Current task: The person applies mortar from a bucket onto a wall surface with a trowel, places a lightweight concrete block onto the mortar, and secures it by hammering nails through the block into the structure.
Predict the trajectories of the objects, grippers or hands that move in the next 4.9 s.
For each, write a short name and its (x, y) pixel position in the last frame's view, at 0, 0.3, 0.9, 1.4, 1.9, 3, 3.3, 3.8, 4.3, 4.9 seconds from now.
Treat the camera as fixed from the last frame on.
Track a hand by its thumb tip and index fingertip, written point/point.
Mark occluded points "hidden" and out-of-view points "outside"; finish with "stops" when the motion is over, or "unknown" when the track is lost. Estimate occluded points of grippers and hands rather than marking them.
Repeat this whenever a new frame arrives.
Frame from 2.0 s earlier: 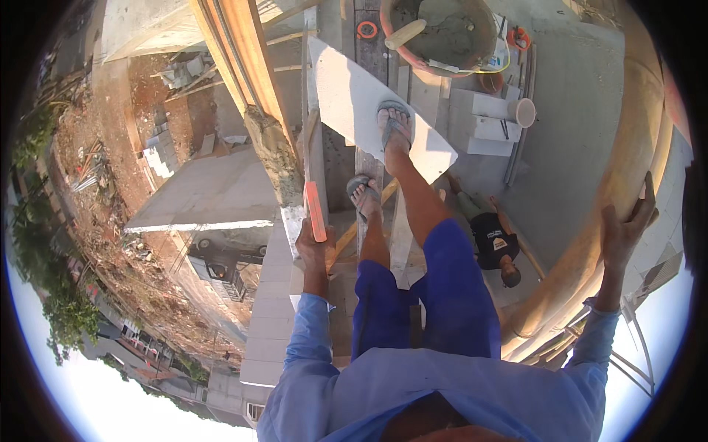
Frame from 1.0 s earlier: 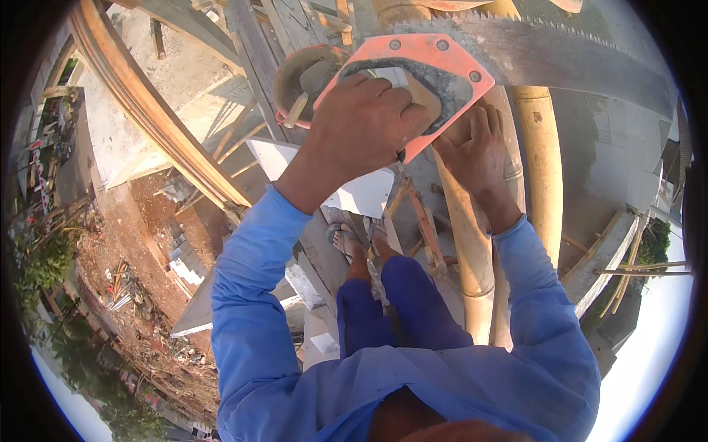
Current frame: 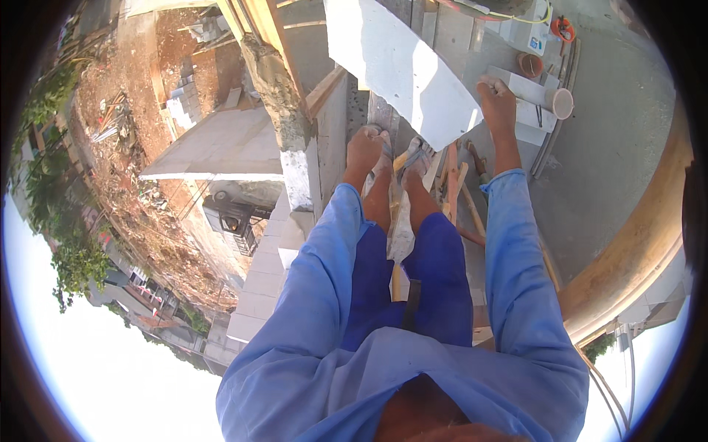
pale pink mortar bucket with yellow handle: hidden hidden hidden hidden hidden outside (149, 370) (391, 174) (430, 115) (415, 114)
left hand: (379, 135)/(374, 132) (398, 179)/(397, 179) (353, 196)/(354, 194) (348, 173)/(347, 170) unknown
right hand: (479, 83)/(482, 78) (466, 106)/(472, 101) (526, 143)/(521, 135) (628, 212)/(652, 204) (628, 175)/(650, 167) (637, 144)/(647, 132) (630, 131)/(643, 125) (648, 184)/(664, 176) (488, 178)/(503, 162) (469, 126)/(489, 121)

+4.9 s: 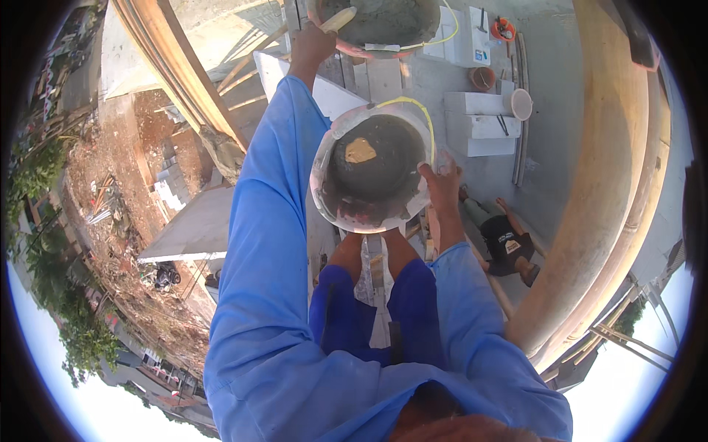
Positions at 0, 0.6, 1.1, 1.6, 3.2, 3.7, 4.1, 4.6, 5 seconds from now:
pale pink mortar bucket with yellow handle: (373, 166) (377, 165) (371, 162) (389, 161) (388, 163) (392, 159) (417, 142) (417, 147) (395, 159)
trowel with wooden handle: (354, 12) (308, 148) (378, 174) (395, 185) (333, 194) (406, 189) (286, 210) (279, 265) (297, 237)
left hand: (332, 33)/(308, 30) (327, 232)/(312, 209) (391, 217)/(371, 210) (383, 246)/(379, 227) (326, 250)/(315, 232) (384, 239)/(378, 218) (305, 253)/(294, 242) (300, 283)/(293, 281) (310, 271)/(300, 262)
right hand: (420, 165)/(442, 153) (419, 169)/(424, 163) (416, 171)/(423, 164) (441, 159)/(436, 154) (436, 140)/(434, 135) (436, 136)/(433, 129) (453, 119)/(452, 115) (450, 120)/(450, 115) (439, 134)/(438, 129)

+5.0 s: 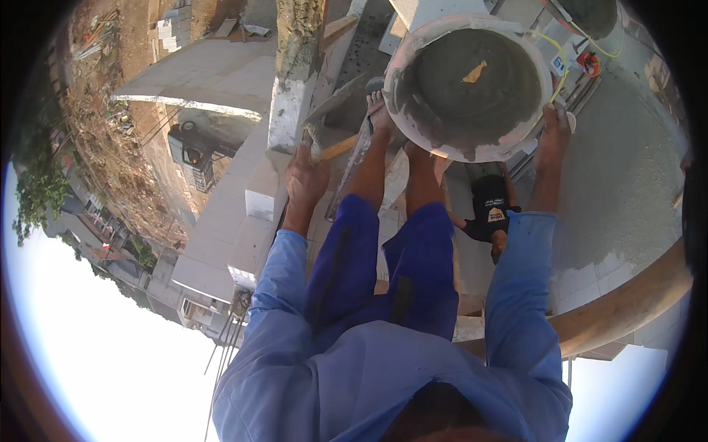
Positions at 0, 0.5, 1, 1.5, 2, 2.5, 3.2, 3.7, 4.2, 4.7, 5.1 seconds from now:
pale pink mortar bucket with yellow handle: (468, 88) (464, 88) (483, 84) (481, 86) (457, 93) (462, 89) (486, 87) (481, 90) (472, 90) (459, 91) (459, 94)
trowel with wooden handle: (325, 108) (446, 119) (399, 112) (271, 161) (384, 114) (461, 123) (263, 155) (253, 102) (289, 96) (451, 113) (473, 125)
left hand: (323, 156)/(314, 139) (432, 154)/(426, 132) (365, 163)/(361, 136) (288, 184)/(274, 184) (356, 162)/(351, 144) (425, 161)/(420, 134) (259, 180)/(253, 178) (270, 144)/(256, 138) (302, 149)/(296, 133) (439, 152)/(428, 140) (447, 165)/(436, 140)
right hand: (547, 105)/(543, 98) (540, 97)/(536, 91) (556, 97)/(555, 87) (558, 94)/(554, 91) (538, 101)/(538, 90) (546, 96)/(546, 87) (563, 98)/(561, 93) (557, 101)/(557, 93) (551, 100)/(548, 89) (534, 98)/(533, 91) (536, 100)/(532, 92)

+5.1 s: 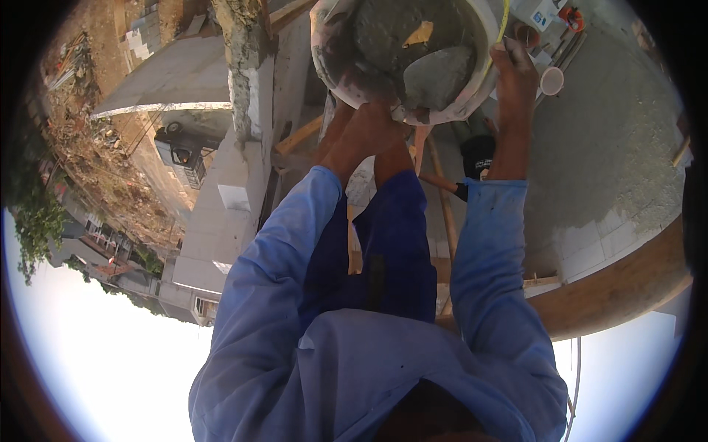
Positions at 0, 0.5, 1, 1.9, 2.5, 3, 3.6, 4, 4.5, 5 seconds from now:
pale pink mortar bucket with yellow handle: (405, 51) (446, 40) (465, 48) (462, 55) (438, 50) (409, 45) (445, 42) (459, 41) (460, 42) (455, 49)
trowel with wooden handle: (431, 82) (286, 139) (242, 185) (245, 234) (370, 93) (404, 61) (352, 111) (252, 176) (244, 176) (230, 188)
left hand: (406, 129)/(393, 104) (293, 179)/(280, 168) (248, 204)/(254, 205) (259, 254)/(260, 256) (333, 152)/(325, 137) (402, 102)/(394, 84) (323, 166)/(313, 146) (260, 197)/(261, 193) (248, 194)/(250, 192) (230, 214)/(240, 216)
right hand: (495, 44)/(492, 37) (525, 42)/(521, 37) (544, 61)/(544, 44) (533, 60)/(536, 45) (519, 53)/(524, 39) (508, 41)/(510, 34) (524, 40)/(520, 37) (534, 54)/(536, 42) (530, 48)/(534, 38) (518, 46)/(522, 38)

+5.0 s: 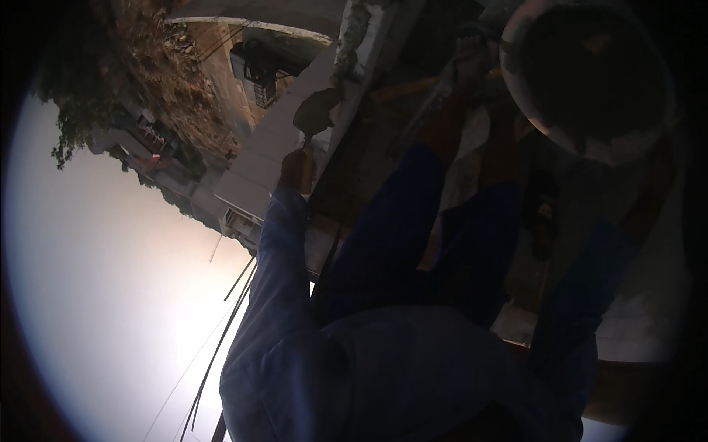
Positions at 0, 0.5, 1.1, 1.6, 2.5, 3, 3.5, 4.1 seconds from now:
pale pink mortar bucket with yellow handle: (586, 80) (578, 71) (572, 61) (598, 89) hidden hidden hidden hidden
trowel with wooden handle: (313, 122) (344, 139) (542, 129) (477, 148) hidden hidden hidden hidden
white angle-cut concrete block: hidden hidden outside outside outside outside outside (564, 23)
left hand: (306, 149)/(315, 155) (351, 179)/(346, 167) (558, 171)/(553, 166) (471, 244)/(479, 204) unknown
right hand: (652, 122)/(656, 115) (649, 111)/(650, 105) (630, 180)/(614, 175) (587, 409)/(590, 363) unknown

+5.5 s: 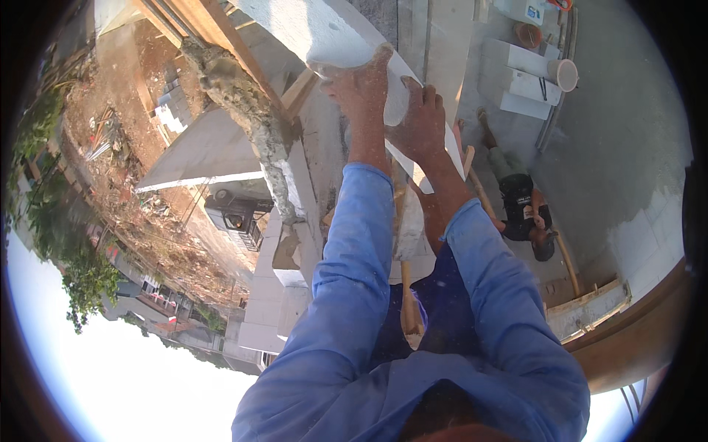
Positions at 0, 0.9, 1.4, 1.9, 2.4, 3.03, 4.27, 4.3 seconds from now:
white angle-cut concrete block: (348, 55) (355, 171) (232, 211) (232, 189) (240, 189) (243, 187) (236, 156) (237, 155)
left hand: (379, 53)/(322, 66) (354, 106)/(250, 67) (261, 229)/(182, 210) (263, 224)/(205, 207) (266, 221)/(214, 199) (270, 215)/(220, 194) (274, 208)/(232, 186) (274, 208)/(233, 186)
right hand: (386, 119)/(412, 79) (386, 197)/(381, 200) (451, 168)/(450, 158) (575, 150)/(558, 126) (568, 145)/(553, 131) (577, 155)/(562, 139) (515, 68)/(505, 55) (504, 59)/(495, 46)

